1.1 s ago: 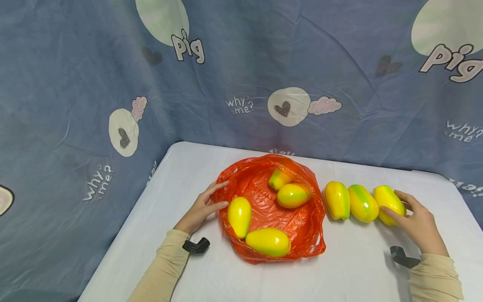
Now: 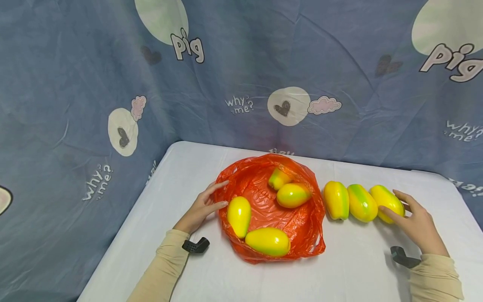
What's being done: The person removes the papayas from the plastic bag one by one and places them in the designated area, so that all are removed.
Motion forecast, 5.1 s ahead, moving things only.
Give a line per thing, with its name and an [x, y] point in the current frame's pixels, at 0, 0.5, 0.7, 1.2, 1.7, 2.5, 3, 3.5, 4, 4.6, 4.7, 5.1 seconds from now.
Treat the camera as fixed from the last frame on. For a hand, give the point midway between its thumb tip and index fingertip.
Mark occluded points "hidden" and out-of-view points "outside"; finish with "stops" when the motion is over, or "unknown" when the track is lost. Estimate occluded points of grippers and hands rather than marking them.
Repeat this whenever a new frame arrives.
right hand: [379, 197] [380, 196] [382, 193] [377, 186] [353, 187] [307, 198] [281, 210] [272, 219] [262, 231] [260, 240] stops

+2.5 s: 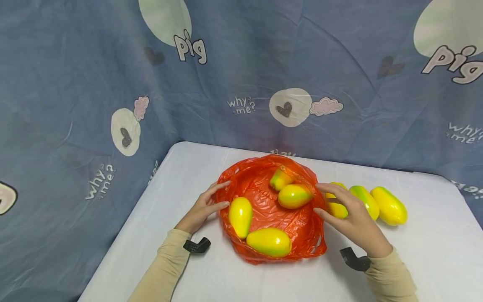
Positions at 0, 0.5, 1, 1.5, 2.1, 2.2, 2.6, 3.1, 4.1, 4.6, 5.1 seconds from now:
yellow-green papaya: [269, 242] [269, 242] [269, 242] [269, 242] [269, 241] [269, 241] [269, 240] [274, 233] [309, 201] [326, 193] [345, 184]
right hand: [308, 198] [282, 210] [273, 219] [263, 231] [261, 241] [261, 241] [261, 240] [267, 232] [303, 202] [321, 195] [341, 189]

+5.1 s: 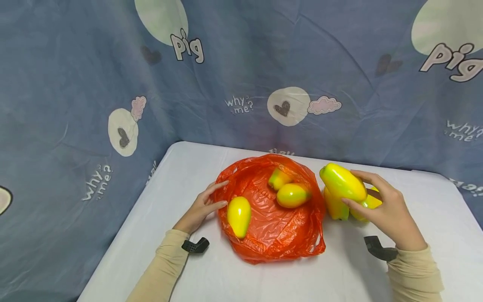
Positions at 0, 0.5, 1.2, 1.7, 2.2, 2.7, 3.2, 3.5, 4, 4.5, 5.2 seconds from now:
yellow-green papaya: [343, 183] [362, 181] [394, 187] [410, 192] [420, 198] [420, 202] [417, 206] [415, 207] stops
right hand: [339, 188] [357, 185] [389, 187] [404, 191] [414, 195] [417, 199] [415, 200] [414, 201] [412, 202] [413, 202] [420, 196]

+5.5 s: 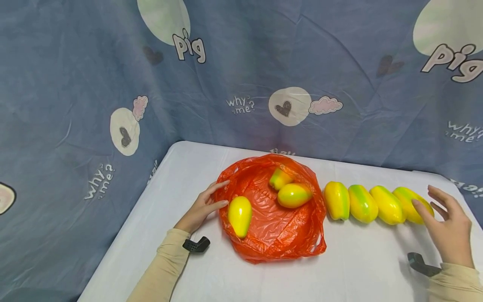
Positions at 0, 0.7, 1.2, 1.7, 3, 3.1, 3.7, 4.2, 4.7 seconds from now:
right hand: [414, 192] [363, 192] [328, 198] [300, 199] [241, 202] [238, 205] [229, 207] stops

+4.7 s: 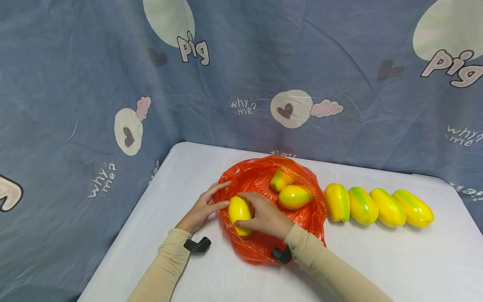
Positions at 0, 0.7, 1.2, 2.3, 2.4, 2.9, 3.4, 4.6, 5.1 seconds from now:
yellow-green papaya: [241, 216] [247, 209] [258, 205] [297, 201] [301, 202] [327, 206] [342, 221] [346, 241] [347, 241]
right hand: [230, 208] [238, 201] [250, 198] [292, 195] [297, 196] [322, 199] [336, 213] [335, 232] [335, 232]

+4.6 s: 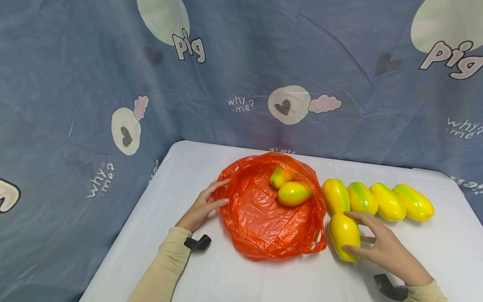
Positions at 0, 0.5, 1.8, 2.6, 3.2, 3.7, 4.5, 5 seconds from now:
right hand: [334, 228] [335, 228] [336, 228] [338, 227] [339, 226] [342, 223] [340, 218] [331, 213]

